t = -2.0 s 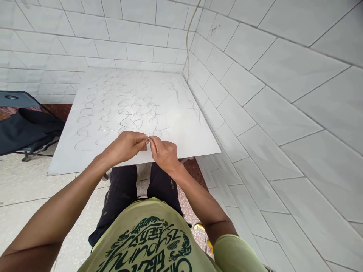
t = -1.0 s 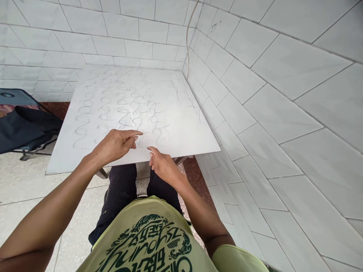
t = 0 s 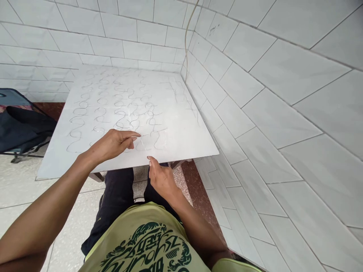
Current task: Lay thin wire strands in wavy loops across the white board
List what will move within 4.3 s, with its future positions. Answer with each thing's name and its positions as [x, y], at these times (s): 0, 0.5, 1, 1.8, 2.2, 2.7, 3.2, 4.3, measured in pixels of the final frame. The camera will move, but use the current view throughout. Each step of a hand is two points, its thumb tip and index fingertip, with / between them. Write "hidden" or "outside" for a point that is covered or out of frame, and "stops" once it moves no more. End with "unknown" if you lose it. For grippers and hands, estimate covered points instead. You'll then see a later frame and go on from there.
thin dark wire strand: hidden hidden hidden hidden hidden [173, 133] hidden [166, 124]
left hand: [134, 139]/[141, 136] [136, 140]/[142, 138] [140, 141]/[145, 138] [139, 141]/[144, 138] [143, 141]/[145, 134] [122, 143]/[124, 136] [130, 160]/[135, 152] [132, 158]/[133, 151]
right hand: [151, 166]/[148, 157] [153, 171]/[149, 165] [146, 167]/[147, 156] [155, 168]/[155, 159] [159, 168]/[156, 165] [181, 152]/[178, 150] unknown

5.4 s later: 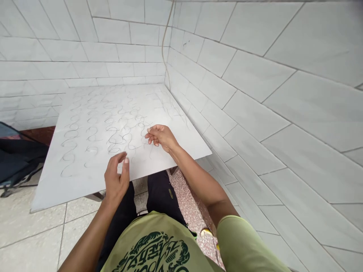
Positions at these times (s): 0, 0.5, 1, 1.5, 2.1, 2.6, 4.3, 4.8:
thin dark wire strand: [145, 139] [137, 158] [135, 162] [132, 164] [133, 163] [135, 163] [134, 158] [133, 160]
left hand: [128, 162]/[127, 154] [132, 156]/[134, 160] [129, 160]/[130, 166] [130, 163]/[131, 170] [132, 164]/[135, 172] [130, 169]/[134, 175] [129, 159]/[129, 162] [127, 154]/[129, 157]
right hand: [145, 129]/[151, 133] [142, 149]/[147, 152] [141, 165]/[140, 160] [138, 164]/[135, 167] [137, 163]/[133, 164] [141, 159]/[138, 157] [140, 164]/[145, 168] [158, 159]/[155, 156]

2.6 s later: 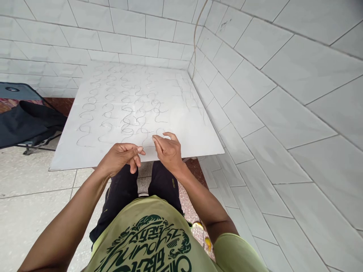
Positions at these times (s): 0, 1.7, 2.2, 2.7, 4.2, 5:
left hand: [143, 148]/[144, 155] [142, 139]/[141, 142] [141, 133]/[141, 137] [142, 126]/[142, 132] [144, 143]/[155, 134] [143, 138]/[149, 136]
right hand: [154, 140]/[151, 138] [150, 146]/[154, 151] [172, 144]/[167, 141] [156, 148]/[155, 154] [158, 147]/[152, 140] [150, 148]/[145, 136]

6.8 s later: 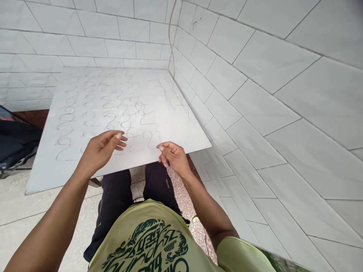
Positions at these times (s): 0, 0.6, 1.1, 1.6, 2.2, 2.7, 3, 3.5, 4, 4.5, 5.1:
thin dark wire strand: hidden [175, 105] [176, 106] [174, 113] [142, 119] [154, 121] [147, 138] [138, 150] [135, 155] [130, 156] [126, 161]
left hand: [123, 135]/[126, 134] [136, 156]/[136, 147] [130, 169]/[128, 162] [127, 176]/[126, 168] [126, 185]/[126, 177] [123, 178]/[123, 169] [124, 156]/[124, 144] [135, 152]/[138, 153] [138, 163]/[137, 159] [136, 171]/[127, 155] [123, 167]/[125, 167]
right hand: [160, 146]/[159, 149] [173, 119]/[174, 123] [176, 107]/[176, 108] [176, 113]/[173, 116] [148, 123]/[145, 126] [156, 124]/[154, 124] [149, 139]/[151, 140] [148, 140]/[144, 146] [134, 150]/[132, 154] [135, 156]/[129, 151] [137, 162]/[131, 160]

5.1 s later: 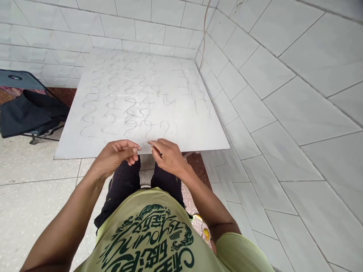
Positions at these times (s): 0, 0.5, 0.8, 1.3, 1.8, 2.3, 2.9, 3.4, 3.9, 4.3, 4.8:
thin dark wire strand: [144, 144] [147, 142] [148, 142] [150, 143] [153, 138] [150, 139] [146, 140] [145, 142] [146, 141] [142, 142] [138, 144]
left hand: [140, 150]/[141, 150] [139, 150]/[146, 143] [138, 150]/[146, 143] [142, 152]/[149, 147] [140, 141]/[145, 142] [149, 145]/[150, 140] [139, 142]/[144, 138] [142, 144]/[145, 140] [141, 144]/[146, 142] [134, 140]/[137, 139] [129, 139]/[133, 138]
right hand: [153, 148]/[147, 145] [154, 146]/[148, 142] [154, 146]/[149, 143] [157, 144]/[151, 143] [164, 138]/[158, 136] [155, 143]/[151, 139] [153, 156]/[147, 149] [149, 150]/[147, 150] [151, 147]/[148, 146] [153, 154]/[147, 153] [149, 154]/[150, 150]

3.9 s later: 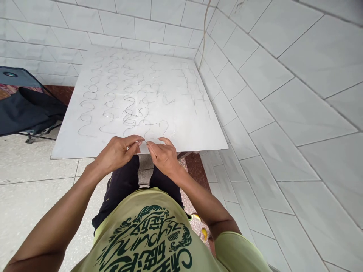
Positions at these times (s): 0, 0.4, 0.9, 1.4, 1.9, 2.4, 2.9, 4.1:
thin dark wire strand: [145, 141] [141, 142] [137, 143] [138, 143] [134, 143] [136, 143] [136, 145] [140, 143]
left hand: [140, 144]/[144, 142] [133, 140]/[136, 139] [127, 139]/[131, 137] [129, 138]/[133, 137] [124, 136]/[129, 133] unknown
right hand: [150, 147]/[146, 145] [152, 154]/[145, 153] [147, 154]/[149, 150] [147, 157]/[147, 154] [156, 164]/[150, 152] [151, 165]/[148, 156] [152, 166]/[146, 160] [147, 155]/[144, 144]

